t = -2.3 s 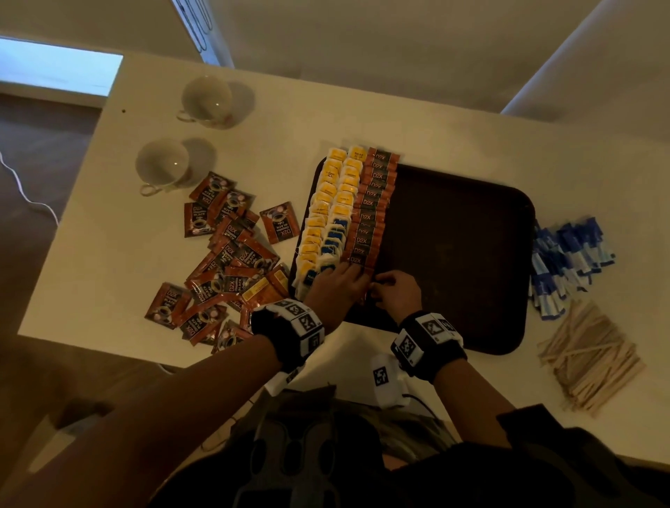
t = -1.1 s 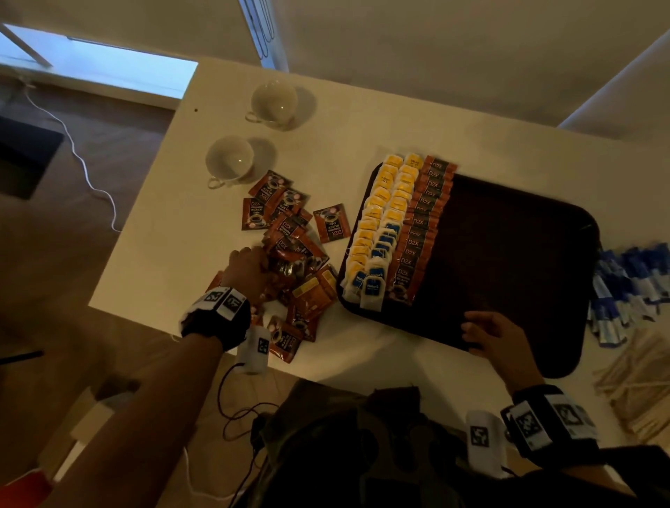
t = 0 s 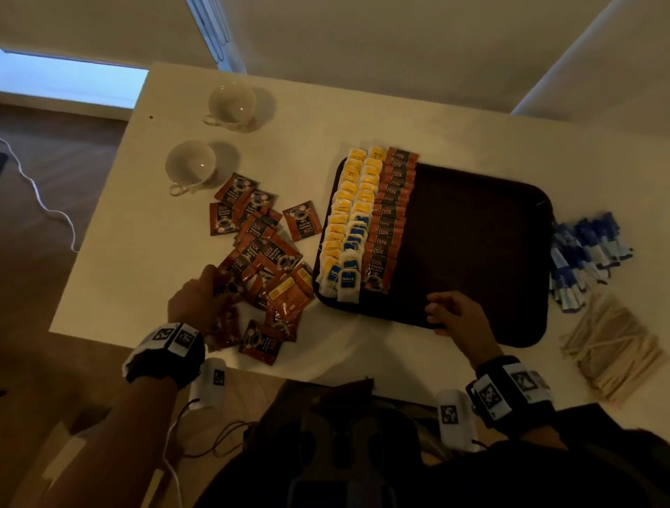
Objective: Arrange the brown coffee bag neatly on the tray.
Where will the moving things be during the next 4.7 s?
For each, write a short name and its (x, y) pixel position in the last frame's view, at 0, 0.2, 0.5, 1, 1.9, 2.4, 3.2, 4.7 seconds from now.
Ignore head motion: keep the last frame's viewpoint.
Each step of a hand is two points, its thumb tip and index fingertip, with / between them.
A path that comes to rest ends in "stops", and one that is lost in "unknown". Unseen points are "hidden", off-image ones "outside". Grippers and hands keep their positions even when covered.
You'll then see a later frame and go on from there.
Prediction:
brown coffee sachet: (227, 285) (248, 249) (361, 289) (381, 288) hidden hidden hidden hidden
brown coffee sachet: hidden hidden (374, 292) (421, 321) (380, 292) stops
bunch of brown coffee sachets: (266, 249) (266, 249) (266, 249) (266, 249) (266, 249) (266, 249) (266, 249) (269, 221)
left hand: (234, 293)/(215, 279) (238, 251)/(233, 246) (361, 290)/(360, 279) (379, 270)/(387, 258) (378, 282)/(370, 266) (374, 293)/(370, 285) (267, 319)/(218, 278) (269, 219)/(253, 201)
right hand: (432, 303)/(428, 297) (425, 297)/(423, 290) (367, 305)/(364, 276) (435, 318)/(435, 309) (392, 300)/(396, 292) (387, 284)/(393, 282) (409, 285)/(412, 278) (445, 288)/(445, 281)

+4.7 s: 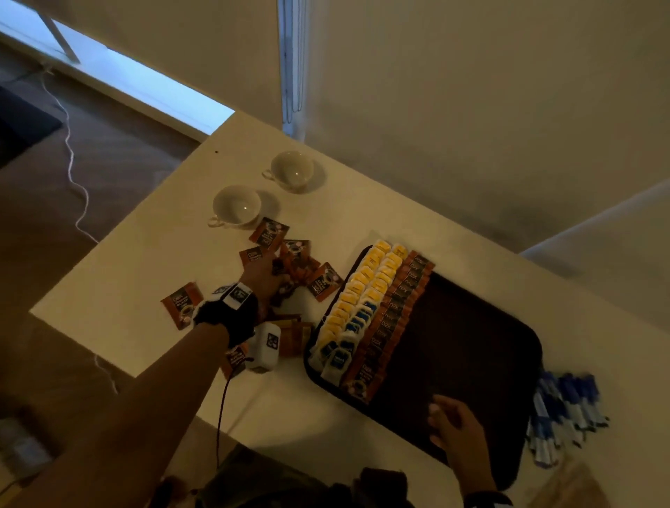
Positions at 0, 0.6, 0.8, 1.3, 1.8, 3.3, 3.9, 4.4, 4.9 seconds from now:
bunch of brown coffee sachets: (285, 277) (383, 273) (416, 300) (474, 317) (513, 309) (490, 341) (488, 348) (482, 372) (474, 369)
brown coffee sachet: hidden hidden hidden hidden hidden hidden (545, 366) (493, 284) (480, 284)
left hand: (287, 277)/(278, 254) (385, 267)/(384, 268) (419, 283)/(423, 279) (463, 316)/(481, 306) (501, 275)/(513, 264) (497, 322)/(494, 328) (484, 325)/(481, 332) (454, 267)/(456, 264) (452, 272)/(455, 272)
right hand: (432, 402)/(432, 394) (371, 316)/(391, 288) (424, 318)/(429, 302) (495, 332)/(505, 322) (541, 316)/(554, 298) (523, 333)/(525, 324) (500, 357)/(509, 345) (498, 375)/(509, 365) (494, 369)/(500, 359)

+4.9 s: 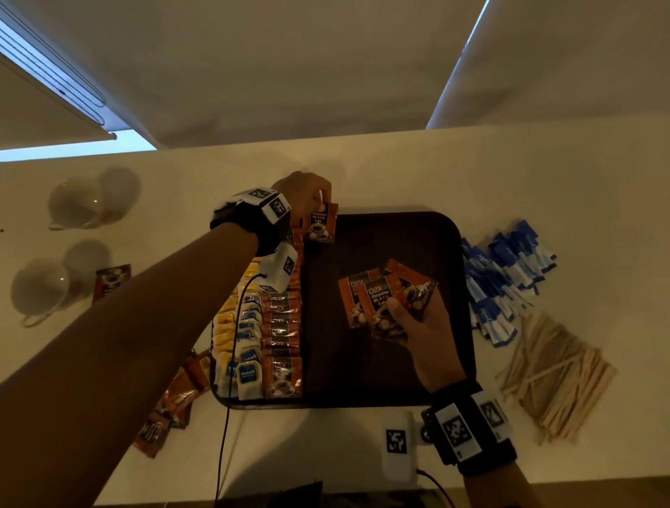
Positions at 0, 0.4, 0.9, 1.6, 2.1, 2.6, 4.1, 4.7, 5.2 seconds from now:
bunch of brown coffee sachets: (385, 300) (383, 288) (401, 284) (407, 295) (398, 288) (398, 299) (378, 300) (386, 312) (380, 308)
brown coffee sachet: hidden (351, 286) (339, 268) (319, 231) (318, 223) stops
brown coffee sachet: hidden hidden hidden hidden (380, 288) (352, 284) (320, 235) stops
brown coffee sachet: hidden hidden hidden hidden hidden hidden (372, 281) (320, 261) (322, 262)
left hand: (321, 205)/(326, 202) (329, 192)/(329, 187) (325, 250)/(330, 246) (312, 210)/(320, 207) (362, 263)/(363, 261) (335, 269)/(336, 267) (364, 289)/(359, 282) (315, 242)/(323, 241) (334, 251)/(342, 228)
right hand: (389, 300)/(398, 280) (386, 290)/(397, 270) (391, 287)/(403, 269) (399, 293)/(416, 273) (392, 287)/(405, 267) (402, 289)/(400, 275) (381, 293)/(387, 279) (398, 307)/(401, 291) (392, 304)/(397, 293)

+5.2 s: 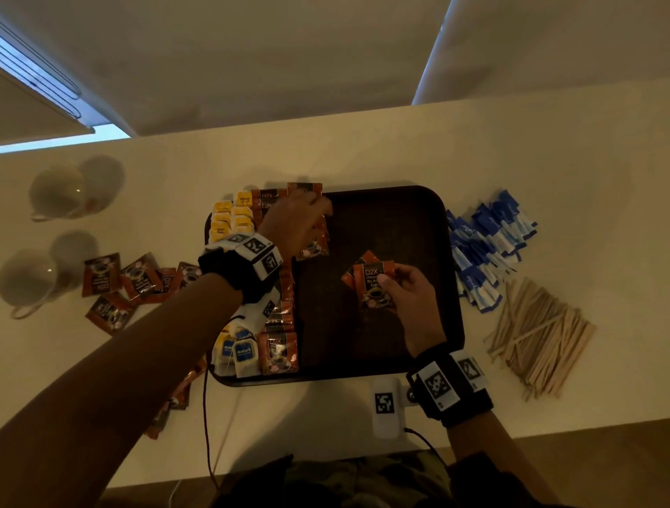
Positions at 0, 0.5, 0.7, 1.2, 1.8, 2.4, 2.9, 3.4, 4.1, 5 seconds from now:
brown coffee sachet: (312, 241) (315, 242) (306, 224) stops
brown coffee sachet: hidden hidden (349, 263) (305, 250) (307, 247) (307, 235) stops
brown coffee sachet: (374, 285) (371, 281) (363, 283) (369, 290) (364, 294) (320, 273) (308, 260) (309, 253) stops
left hand: (323, 228)/(330, 205) (326, 248)/(336, 225) (345, 251)/(348, 247) (298, 234)/(300, 233) (302, 234)/(303, 224) (251, 284)/(251, 277) (211, 329)/(210, 323) (141, 380)/(124, 365) (162, 379)/(131, 334) (130, 326)/(130, 307)
right hand: (381, 275)/(385, 264) (379, 273)/(384, 263) (371, 275)/(377, 265) (378, 283)/(382, 277) (373, 289)/(381, 282) (324, 267)/(333, 264) (309, 256)/(327, 243) (334, 289)/(346, 273) (327, 335)/(327, 326) (311, 323)/(312, 313)

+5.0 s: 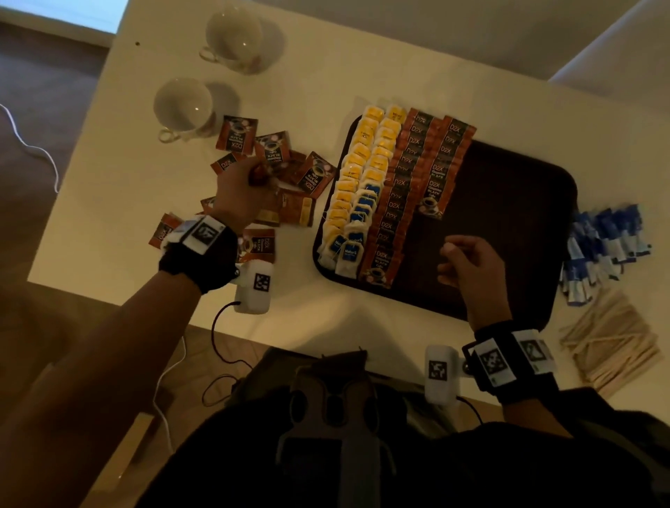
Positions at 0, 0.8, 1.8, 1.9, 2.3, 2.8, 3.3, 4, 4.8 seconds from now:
brown coffee sachet: (259, 174) (362, 179) (443, 219) (442, 226) (439, 214) (432, 208) (433, 201) stops
brown coffee sachet: hidden (406, 231) (469, 240) (468, 247) (477, 246) (491, 251) (483, 239) (429, 223) hidden
brown coffee sachet: hidden (359, 217) (416, 236) hidden hidden hidden hidden (400, 194) (427, 210)
left hand: (274, 184)/(277, 168) (375, 196)/(377, 178) (437, 219)/(442, 211) (441, 211)/(446, 208) (442, 196)/(439, 198) (441, 185)/(440, 186) (444, 168)/(446, 162) (400, 193)/(395, 190) (420, 208)/(416, 210)
right hand: (448, 243)/(447, 236) (411, 234)/(418, 223) (483, 238)/(492, 223) (479, 247)/(486, 230) (486, 254)/(484, 249) (494, 261)/(494, 254) (489, 242)/(472, 238) (439, 234)/(449, 225) (439, 217)/(435, 214)

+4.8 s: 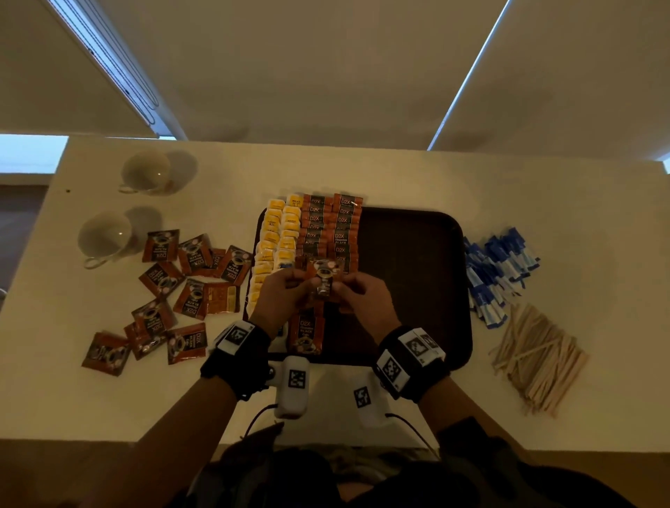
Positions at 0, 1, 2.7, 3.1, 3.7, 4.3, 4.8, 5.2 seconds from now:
brown coffee sachet: (326, 278) (343, 295) stops
bunch of brown coffee sachets: (144, 337) (144, 337) hidden hidden (256, 261) (323, 242) (322, 239) (337, 242)
left hand: (317, 278)/(313, 281) (265, 272)/(258, 261) unknown
right hand: (336, 282)/(334, 279) (350, 293)/(357, 290) unknown

